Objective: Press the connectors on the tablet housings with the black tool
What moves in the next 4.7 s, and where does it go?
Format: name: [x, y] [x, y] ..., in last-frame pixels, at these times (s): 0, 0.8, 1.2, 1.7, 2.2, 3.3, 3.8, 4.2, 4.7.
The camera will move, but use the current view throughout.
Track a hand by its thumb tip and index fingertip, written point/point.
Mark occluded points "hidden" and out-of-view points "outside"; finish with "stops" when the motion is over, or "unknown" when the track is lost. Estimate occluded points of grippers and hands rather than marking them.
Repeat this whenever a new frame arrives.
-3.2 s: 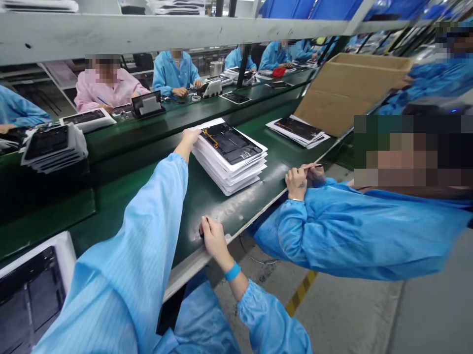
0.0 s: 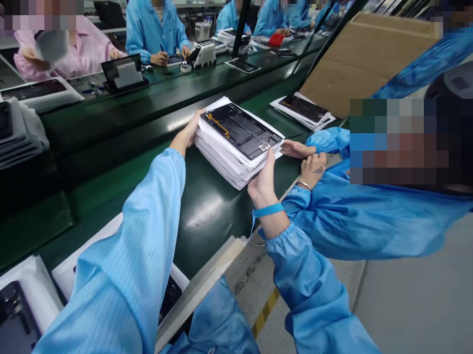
black tablet housing on white sleeve: [241, 130] [204, 158] [198, 168] [198, 168] [198, 168] [198, 168] hidden hidden hidden
stack of tablet housings in white sleeves: [236, 149] [205, 173] [204, 190] stops
thin black stick tool: hidden [228, 214] [229, 229] outside outside [136, 317] [171, 290] [156, 287] [158, 292]
left hand: [202, 102]/[214, 121] [155, 129]/[172, 143] [120, 135]/[143, 143] outside outside unknown
right hand: [269, 146]/[254, 143] [229, 184]/[226, 177] [244, 209]/[236, 217] outside outside [181, 300]/[184, 308] [160, 279]/[176, 291] [144, 290]/[158, 291] [141, 302]/[161, 296]

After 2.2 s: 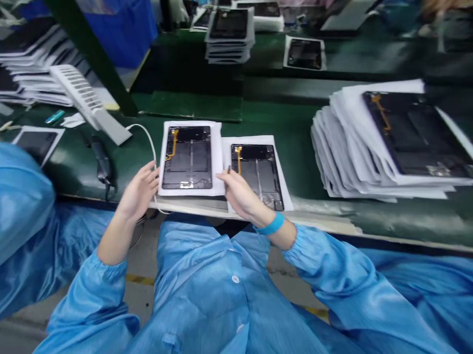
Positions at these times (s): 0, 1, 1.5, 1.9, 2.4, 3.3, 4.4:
thin black stick tool: [228, 172] [281, 190] [306, 198] [293, 189] [291, 193] [297, 202] [291, 204]
right hand: [211, 170]/[223, 180] [305, 210]/[294, 217] [313, 184]/[301, 204] [292, 182]/[281, 194] [286, 186]/[279, 199] [291, 197]/[281, 205] [289, 197]/[277, 208]

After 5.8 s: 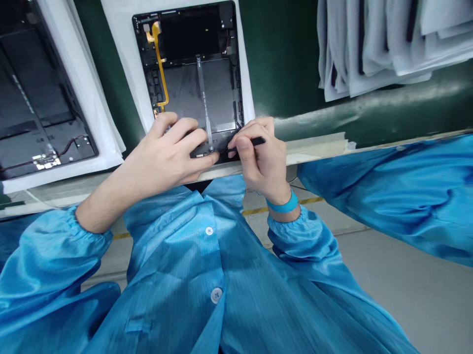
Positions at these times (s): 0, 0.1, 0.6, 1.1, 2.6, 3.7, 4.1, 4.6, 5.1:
black tablet housing on white sleeve: [191, 84] [191, 84] [191, 84] [191, 84] [191, 84] [199, 120] [211, 159] outside [55, 107]
thin black stick tool: [248, 144] [250, 143] [246, 144] [246, 142] [265, 127] [207, 210] [244, 205] [68, 226] [132, 87]
left hand: [206, 161]/[212, 155] [206, 161]/[212, 155] [205, 163]/[210, 155] [209, 163]/[209, 156] [209, 159]/[221, 149] [153, 48]/[147, 50] [147, 90]/[146, 90] outside outside
right hand: [239, 139]/[232, 153] [239, 139]/[232, 153] [233, 144]/[228, 153] [237, 139]/[229, 152] [262, 116]/[246, 134] [209, 195]/[192, 193] [237, 202]/[227, 197] [25, 225]/[67, 219] [115, 94]/[138, 103]

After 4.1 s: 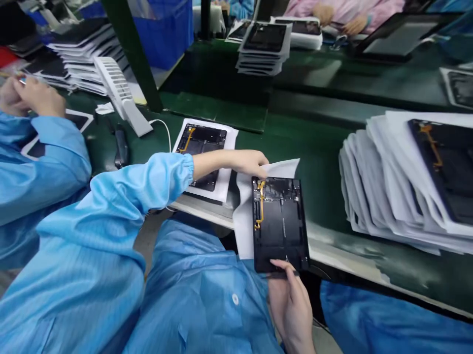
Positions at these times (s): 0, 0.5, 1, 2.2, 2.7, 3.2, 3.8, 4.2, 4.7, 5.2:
black tablet housing on white sleeve: [280, 224] [202, 163] [206, 162] [202, 161] [203, 162] [197, 160] [223, 139] stops
thin black stick tool: [290, 274] [208, 213] [252, 174] [238, 174] [240, 176] [230, 176] [291, 205] [333, 225] [342, 224] [388, 247]
left hand: [262, 180]/[259, 179] [191, 129]/[190, 132] [198, 124]/[204, 122] [188, 130]/[185, 125] [191, 132]/[188, 131] [190, 125]/[186, 124] [211, 104]/[203, 101] [389, 106]/[386, 112] [403, 105]/[398, 105] [401, 100]/[388, 105]
right hand: [287, 266]/[271, 263] [209, 202]/[197, 210] [239, 172]/[250, 180] [213, 175]/[240, 182] [212, 177]/[242, 182] [208, 176]/[230, 182] [272, 191]/[257, 206] [349, 216]/[307, 225] [358, 217]/[314, 226] [414, 236]/[351, 242]

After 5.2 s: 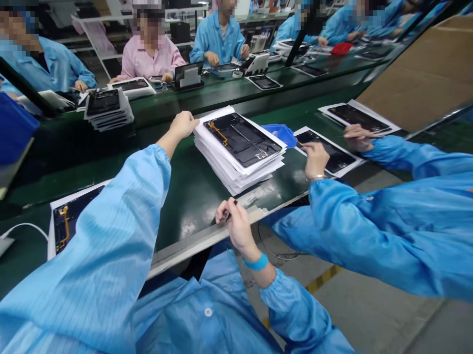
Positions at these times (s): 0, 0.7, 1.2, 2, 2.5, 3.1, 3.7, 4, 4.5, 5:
black tablet housing on white sleeve: [242, 139] [240, 141] [240, 145] [169, 221] [170, 218] [166, 216] [161, 214] stops
thin black stick tool: [231, 207] [273, 188] [279, 171] [184, 266] [209, 228] [196, 211] [191, 214] [196, 210] [198, 216] [201, 220]
left hand: [195, 121]/[194, 124] [198, 117]/[200, 123] [202, 131]/[198, 136] [147, 194]/[143, 196] [156, 190]/[157, 189] [164, 215]/[165, 208] [185, 244]/[188, 236] [184, 243]/[189, 237] stops
right hand: [229, 196]/[222, 216] [274, 172]/[264, 187] [260, 158]/[276, 172] [171, 272]/[178, 282] [206, 224]/[204, 232] [189, 208]/[194, 218] [178, 217]/[189, 223] [187, 209]/[193, 218] [190, 215]/[195, 222] [193, 219]/[196, 228]

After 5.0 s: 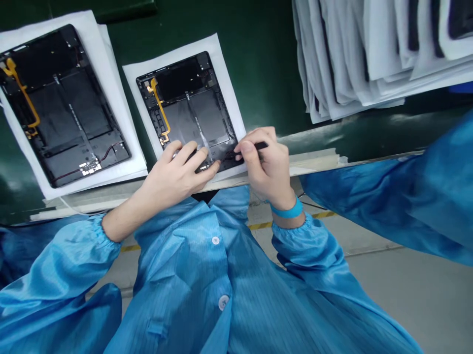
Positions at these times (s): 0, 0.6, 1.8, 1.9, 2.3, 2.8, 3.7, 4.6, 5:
thin black stick tool: [253, 148] [242, 152] [242, 152] [241, 152] [245, 152] [244, 152] [243, 152] [244, 153] [236, 153]
right hand: [243, 142]/[236, 157] [232, 148]/[230, 162] [233, 148]/[228, 162] [231, 148]/[228, 162] [234, 147]/[228, 161] [234, 147]/[229, 161] [233, 147]/[230, 161] [233, 147]/[228, 161] [221, 162]/[224, 163]

